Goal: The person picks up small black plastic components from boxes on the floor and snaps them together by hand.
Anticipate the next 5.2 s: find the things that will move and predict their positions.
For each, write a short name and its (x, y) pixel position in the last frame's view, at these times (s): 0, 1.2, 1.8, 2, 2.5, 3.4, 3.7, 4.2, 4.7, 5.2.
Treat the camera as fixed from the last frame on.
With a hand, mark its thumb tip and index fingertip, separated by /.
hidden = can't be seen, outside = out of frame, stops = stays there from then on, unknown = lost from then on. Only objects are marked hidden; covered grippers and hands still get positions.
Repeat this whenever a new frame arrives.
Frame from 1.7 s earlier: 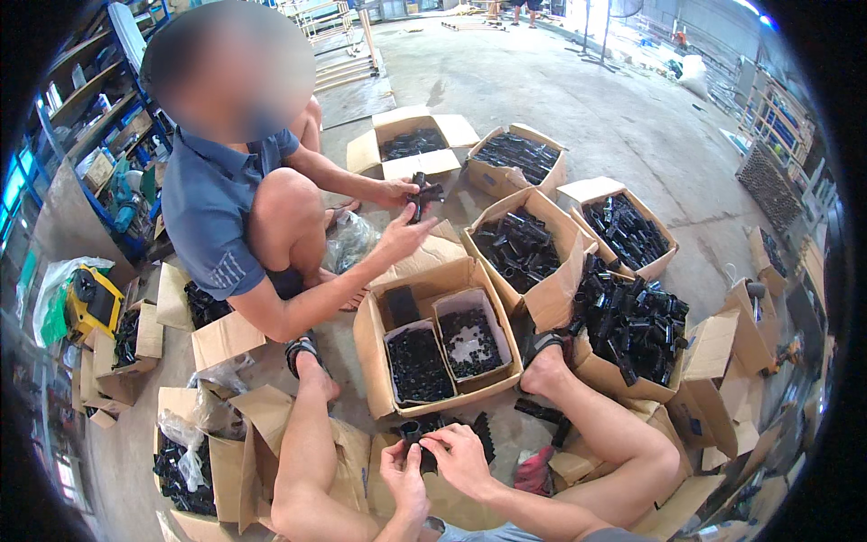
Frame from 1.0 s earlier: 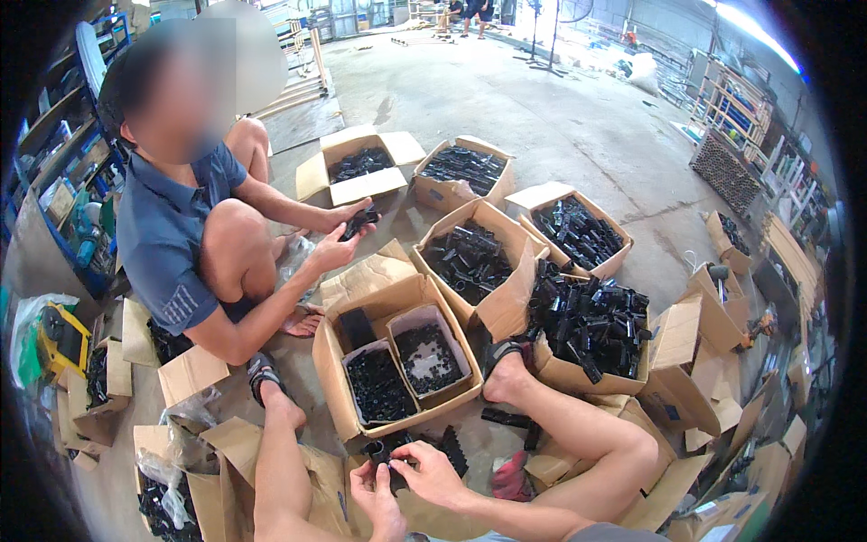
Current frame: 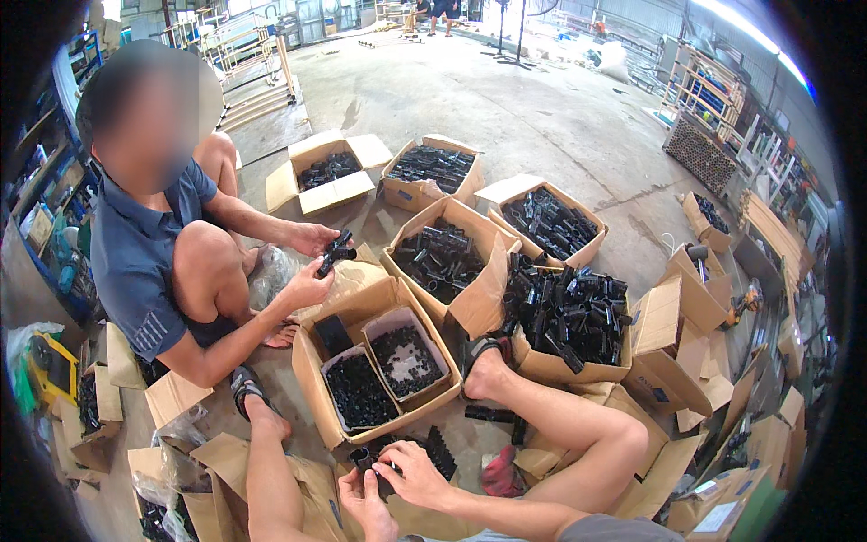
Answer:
black T-shaped pipe connector: (366, 463) (367, 461) (366, 463) (373, 463) (377, 462) (402, 452) (407, 459) stops
left hand: (368, 472)/(360, 470) (368, 471)/(362, 470) (369, 472)/(361, 470) (375, 472)/(365, 471) (377, 472)/(367, 471) (410, 479)/(413, 469) (426, 481)/(420, 469) stops
right hand: (379, 468)/(382, 459) (380, 467)/(381, 456) (379, 470)/(381, 456) (386, 472)/(386, 457) (387, 471)/(389, 460) (417, 456)/(414, 430) (430, 461)/(423, 418) (427, 457)/(439, 429) (432, 456)/(432, 444) (440, 460)/(443, 454)

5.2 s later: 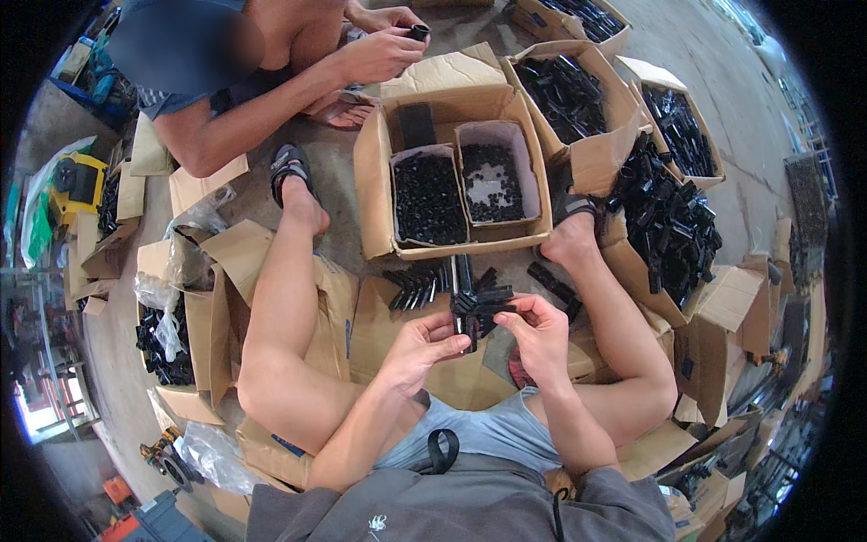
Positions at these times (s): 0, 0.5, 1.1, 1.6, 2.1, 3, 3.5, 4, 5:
black T-shaped pipe connector: (467, 302) (465, 301) (362, 266) (394, 286) (386, 296) (379, 312) (363, 315) (430, 285) (421, 283)
left hand: (468, 339)/(471, 317) (468, 339)/(467, 317) (338, 308)/(331, 270) (366, 320)/(355, 268) (372, 323)/(363, 273) (376, 327)/(369, 288) (372, 327)/(362, 300) (422, 318)/(434, 308) (428, 314)/(424, 304)
right hand: (498, 317)/(504, 311) (492, 313)/(500, 309) (445, 217)/(442, 213) (446, 222)/(438, 216) (404, 298)/(398, 287) (396, 329)/(391, 313) (395, 326)/(390, 307) (490, 183)/(483, 179) (469, 284)/(468, 275)

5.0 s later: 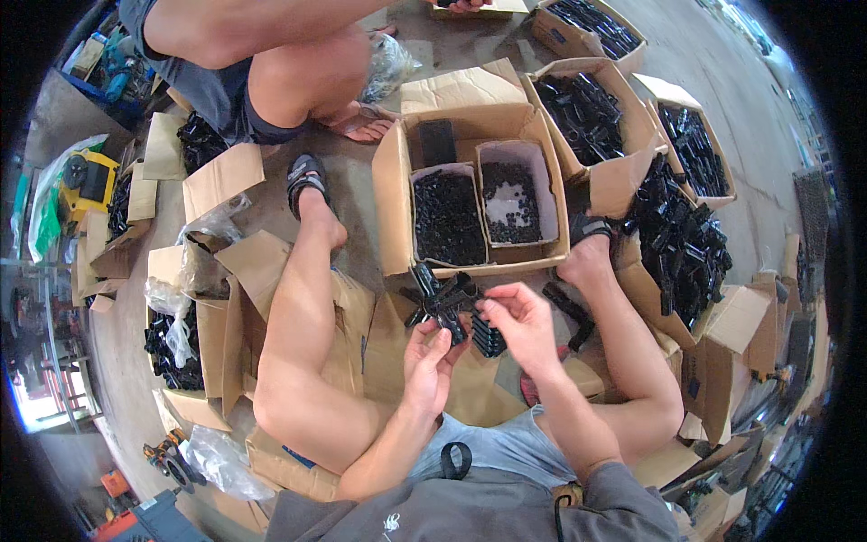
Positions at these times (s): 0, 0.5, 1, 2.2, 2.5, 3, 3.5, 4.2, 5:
right hand: (487, 305)/(486, 296) (464, 327)/(465, 317) stops

